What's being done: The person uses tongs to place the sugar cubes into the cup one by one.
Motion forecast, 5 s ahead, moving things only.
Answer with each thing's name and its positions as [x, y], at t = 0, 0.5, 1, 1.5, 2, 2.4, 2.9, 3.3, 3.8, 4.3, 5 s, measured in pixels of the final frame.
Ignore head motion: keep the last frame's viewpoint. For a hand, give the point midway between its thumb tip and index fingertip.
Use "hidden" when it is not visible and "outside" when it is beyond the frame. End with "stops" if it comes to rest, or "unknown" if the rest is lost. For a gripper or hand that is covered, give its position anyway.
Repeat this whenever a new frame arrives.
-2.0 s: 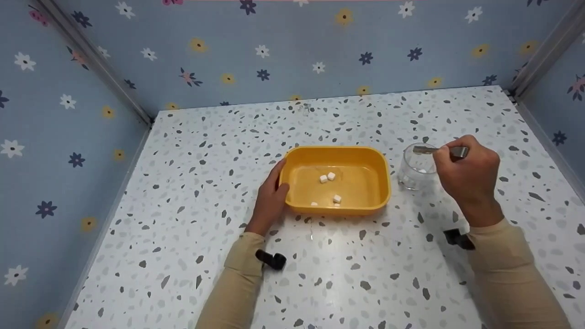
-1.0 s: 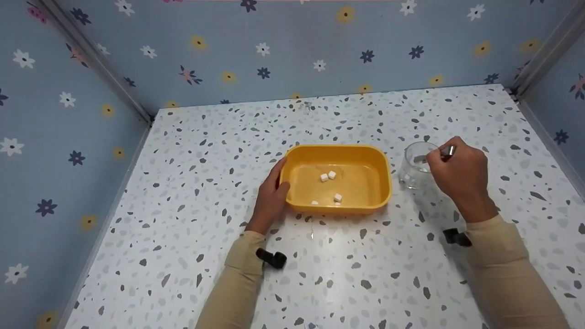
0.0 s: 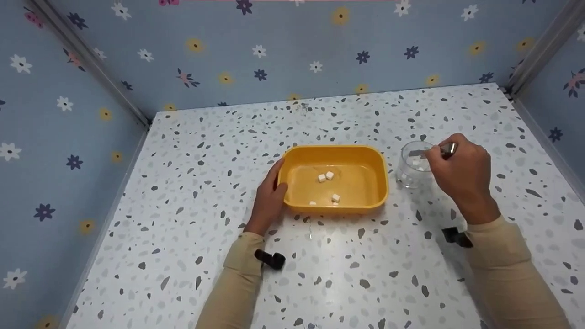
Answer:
metal tongs: [431, 152] [426, 149] [412, 154] [397, 161] [377, 172] [362, 173] [360, 174] [355, 181] [351, 188] [350, 190] [348, 193]
right hand: [435, 146] [428, 144] [411, 150] [397, 159] [375, 167] [361, 168] [358, 169] [352, 177] [349, 182] [348, 185] [345, 189]

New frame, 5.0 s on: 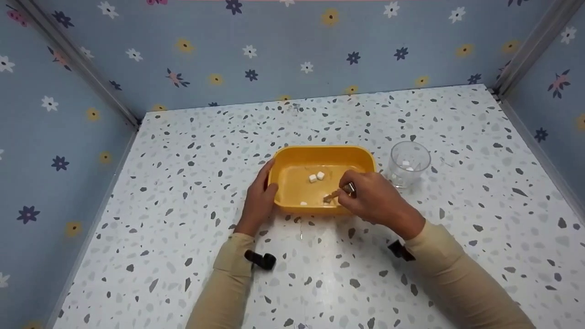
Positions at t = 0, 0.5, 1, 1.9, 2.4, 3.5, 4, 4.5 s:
metal tongs: [338, 193] [338, 194] [337, 194] [339, 191] [341, 189] [358, 174] [367, 169] [376, 163]
white sugar cube: [326, 199] [327, 198] [327, 196] [328, 192] [329, 188] [342, 173] [350, 166] [358, 160]
right hand: [335, 189] [332, 191] [333, 191] [334, 187] [336, 183] [355, 168] [364, 162] [374, 156]

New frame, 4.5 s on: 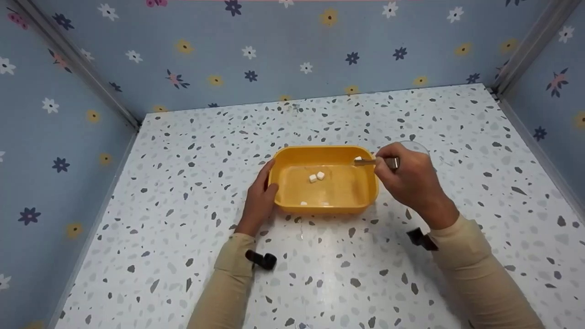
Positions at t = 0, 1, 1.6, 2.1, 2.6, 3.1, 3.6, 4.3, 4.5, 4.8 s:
metal tongs: [376, 163] [404, 147] [415, 143] [416, 143] [415, 146] [412, 150] [411, 152] [416, 147] stops
white sugar cube: [357, 160] [383, 145] [394, 142] [396, 147] [399, 152] [398, 158] stops
right hand: [374, 155] [401, 140] [415, 134] [415, 133] [414, 136] [409, 140] [408, 141] [418, 136] stops

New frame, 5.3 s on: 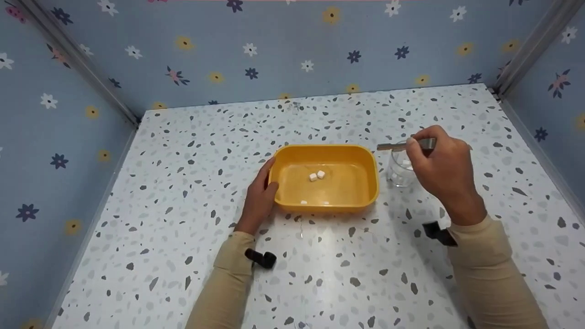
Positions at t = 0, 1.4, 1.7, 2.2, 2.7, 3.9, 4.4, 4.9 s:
metal tongs: [406, 145] [347, 171] [340, 177] [339, 179] [339, 180] [340, 179] [342, 179] [346, 176]
right hand: [405, 136] [343, 169] [336, 175] [332, 177] [332, 177] [334, 179] [337, 176] [340, 174]

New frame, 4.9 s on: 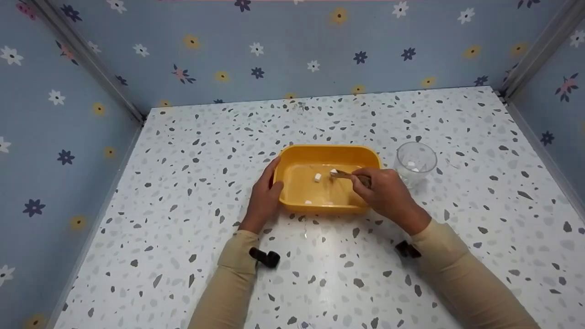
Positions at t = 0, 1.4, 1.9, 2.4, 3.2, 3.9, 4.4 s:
metal tongs: [351, 176] [366, 170] [374, 165] [384, 160] [400, 154] [419, 146] [436, 142]
white sugar cube: [334, 173] [343, 169] [350, 164] [359, 158] [373, 154] [390, 147] [406, 144]
right hand: [345, 174] [368, 162] [377, 157] [388, 150] [405, 144] [427, 135] [446, 129]

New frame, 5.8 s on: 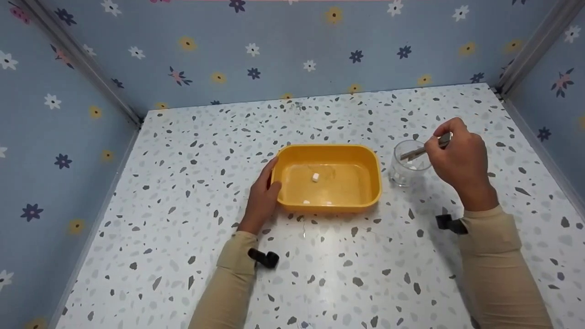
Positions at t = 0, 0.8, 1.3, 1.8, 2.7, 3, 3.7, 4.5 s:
metal tongs: [425, 149] [427, 146] [429, 142] [432, 140] [413, 144] [413, 143] [395, 151] [375, 162]
right hand: [431, 134] [434, 132] [440, 130] [443, 129] [420, 134] [419, 134] [398, 142] [379, 154]

